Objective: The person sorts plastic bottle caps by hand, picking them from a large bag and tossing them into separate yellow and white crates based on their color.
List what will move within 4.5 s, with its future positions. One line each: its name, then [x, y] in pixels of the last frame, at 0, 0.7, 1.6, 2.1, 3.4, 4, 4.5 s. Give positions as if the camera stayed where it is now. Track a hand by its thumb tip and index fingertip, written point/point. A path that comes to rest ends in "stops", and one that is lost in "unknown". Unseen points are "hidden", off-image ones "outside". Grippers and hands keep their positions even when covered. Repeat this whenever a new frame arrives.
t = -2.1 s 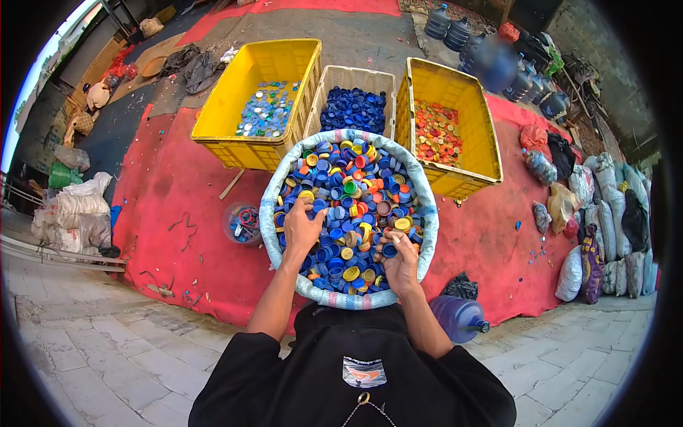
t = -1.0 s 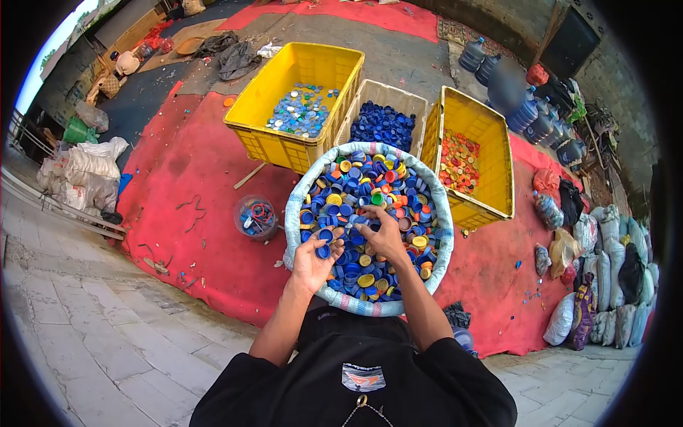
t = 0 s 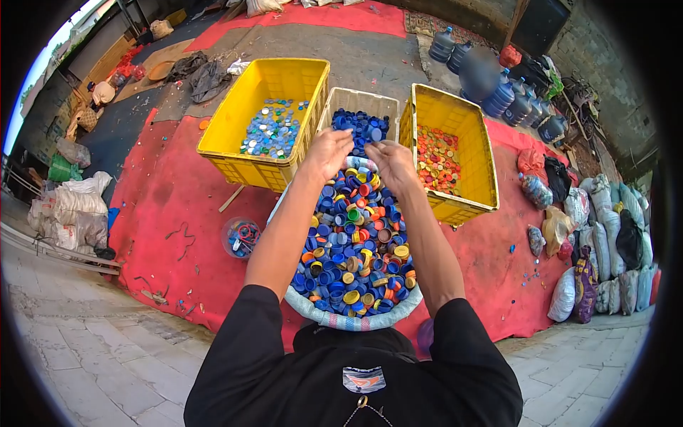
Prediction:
bunch of pale blue bottle caps: hidden hidden [311, 234] [292, 253] hidden [315, 239] [316, 260]
bunch of pale blue bottle caps: hidden hidden hidden hidden [382, 255] [376, 229] [371, 209]
left hand: [347, 132]/[347, 125] [340, 247]/[332, 223] [304, 230]/[311, 224] [289, 239]/[292, 239] [335, 222]/[321, 210] [311, 225]/[322, 223] [313, 262]/[320, 244]
right hand: [377, 148]/[374, 141] [385, 270]/[385, 256] [357, 251]/[359, 238] [333, 243]/[335, 228] [390, 246]/[384, 237] [366, 213]/[367, 204] [368, 209]/[368, 209]

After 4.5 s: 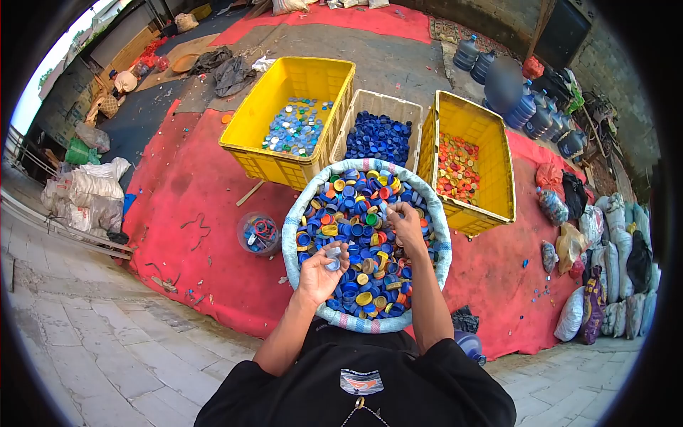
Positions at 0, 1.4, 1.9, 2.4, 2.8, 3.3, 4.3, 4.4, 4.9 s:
left hand: [330, 261]/[337, 243] [262, 164]/[264, 160] [311, 234]/[304, 221] [315, 230]/[309, 213] [322, 222]/[316, 202] [321, 221]/[317, 204] [301, 247]/[301, 247] [301, 249]/[301, 248] [321, 230]/[315, 228]
right hand: [387, 211]/[388, 212] [328, 151]/[332, 143] [369, 268]/[370, 256] [385, 278]/[383, 267] [381, 279]/[380, 267] [375, 277]/[374, 267] [331, 212]/[335, 205] [333, 210]/[337, 205] [367, 221]/[368, 213]

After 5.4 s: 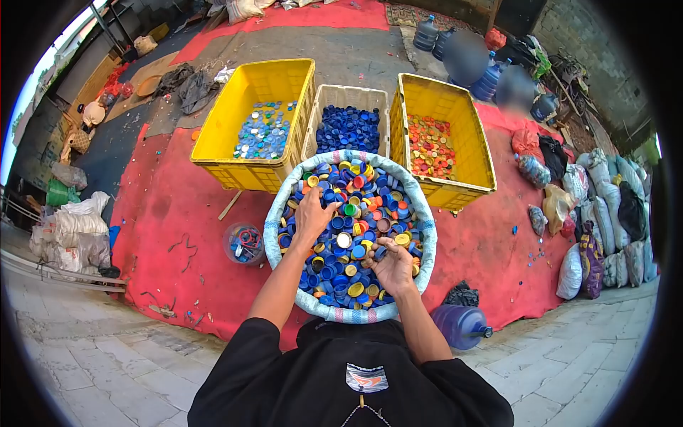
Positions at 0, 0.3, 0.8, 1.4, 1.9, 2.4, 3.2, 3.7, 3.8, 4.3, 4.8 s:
bunch of dark blue bottle caps: hidden hidden [280, 236] [277, 265] hidden hidden [388, 245] [460, 153] [463, 139] hidden hidden
bunch of dark blue bottle caps: [379, 254] [373, 260] [336, 223] hidden hidden hidden [430, 252] [474, 177] [471, 160] hidden hidden
left hand: [338, 203]/[320, 190] [337, 195]/[320, 188] [269, 217]/[280, 219] [270, 244]/[274, 247] [334, 234]/[323, 234] [362, 234]/[368, 254] [387, 247]/[397, 227] [455, 140]/[453, 144] [442, 128]/[436, 136] [331, 229]/[327, 220] [327, 262]/[327, 258]
right hand: [391, 243]/[384, 242] [382, 246]/[375, 250] [327, 230]/[333, 220] [305, 223]/[301, 205] [329, 243]/[323, 216] [364, 255]/[374, 230] [437, 258]/[433, 235] [474, 180]/[475, 175] [474, 173]/[474, 171] [432, 239]/[438, 224] [367, 236]/[371, 217]

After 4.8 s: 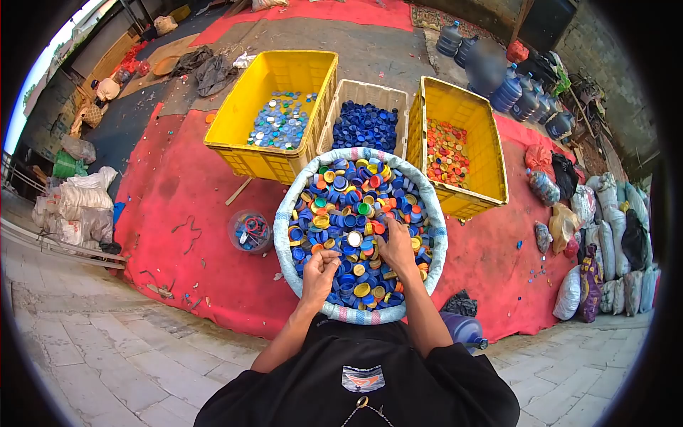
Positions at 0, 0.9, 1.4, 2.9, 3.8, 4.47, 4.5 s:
bunch of dark blue bottle caps: hidden hidden hidden [404, 243] [441, 260] [447, 291] [447, 293]
left hand: [337, 260]/[337, 256] [342, 260]/[342, 256] [348, 261]/[348, 257] [395, 238]/[398, 241] [382, 256]/[376, 239] [413, 281]/[407, 264] [413, 281]/[407, 264]
right hand: [379, 237]/[385, 218] [373, 238]/[384, 223] [376, 234]/[384, 224] [404, 245]/[409, 239] [452, 257]/[447, 247] [457, 280]/[451, 277] [454, 280]/[449, 277]

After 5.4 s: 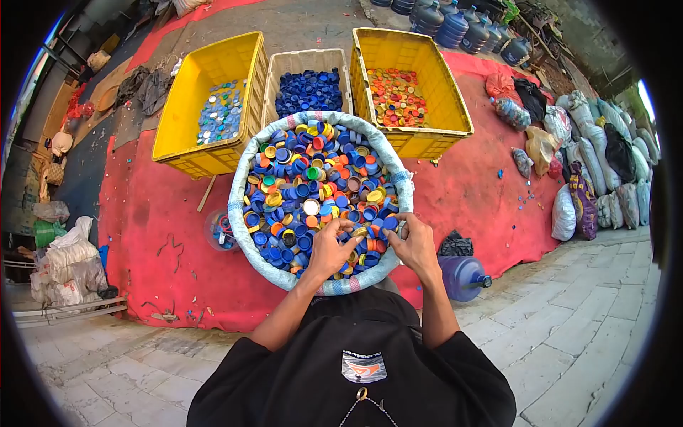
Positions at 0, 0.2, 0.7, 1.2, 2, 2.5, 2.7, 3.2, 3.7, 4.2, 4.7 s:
bunch of dark blue bottle caps: [391, 224] [410, 220] [419, 244] [377, 223] hidden hidden hidden hidden hidden hidden hidden
bunch of dark blue bottle caps: hidden hidden [361, 232] [312, 227] hidden hidden hidden hidden hidden hidden hidden
bunch of light blue bottle caps: hidden hidden hidden hidden hidden hidden hidden hidden [363, 212] [374, 224] [365, 220]
left hand: [360, 238]/[349, 224] [373, 239]/[364, 219] [372, 230]/[365, 214] [309, 233]/[316, 211] [257, 111]/[258, 108] [252, 235]/[249, 230] [258, 233]/[254, 230] [263, 241]/[257, 235] [303, 216]/[296, 208] [322, 180]/[319, 158] [306, 174]/[298, 167]
right hand: [389, 233]/[398, 218] [412, 224]/[408, 218] [426, 240]/[413, 224] [380, 238]/[370, 201] [334, 109]/[337, 100] [331, 214]/[336, 196] [324, 213]/[331, 195] [323, 214]/[331, 200] [378, 202]/[359, 199] [382, 218]/[372, 215] [370, 212]/[363, 210]

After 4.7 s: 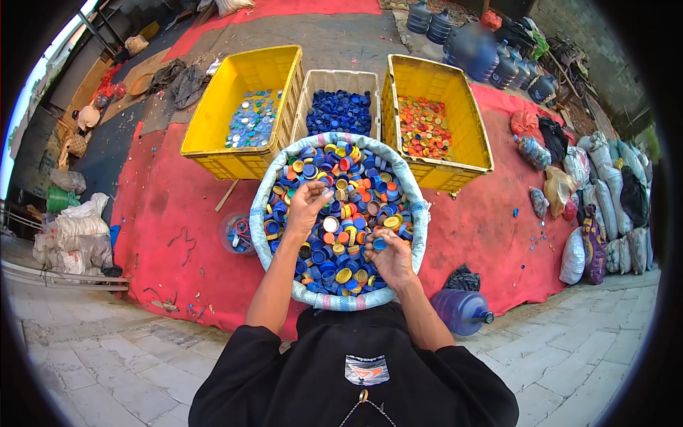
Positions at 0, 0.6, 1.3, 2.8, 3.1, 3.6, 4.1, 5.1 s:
bunch of light blue bottle caps: [380, 243] hidden hidden [390, 260] [377, 247] [305, 230] hidden hidden
bunch of pale blue and white bottle caps: [326, 193] [295, 236] hidden [370, 172] [334, 199] [261, 221] hidden hidden
left hand: [331, 193]/[324, 185] [288, 237]/[293, 222] [317, 237]/[318, 235] [373, 168]/[370, 175] [327, 180]/[341, 183] [252, 211]/[263, 208] [207, 151]/[226, 156] [311, 213]/[309, 194]
right hand: [386, 236]/[380, 233] [356, 190]/[363, 190] [354, 188]/[365, 186] [395, 254]/[388, 240] [386, 250]/[376, 228] [308, 242]/[299, 219] [264, 154]/[271, 142] [343, 257]/[345, 244]

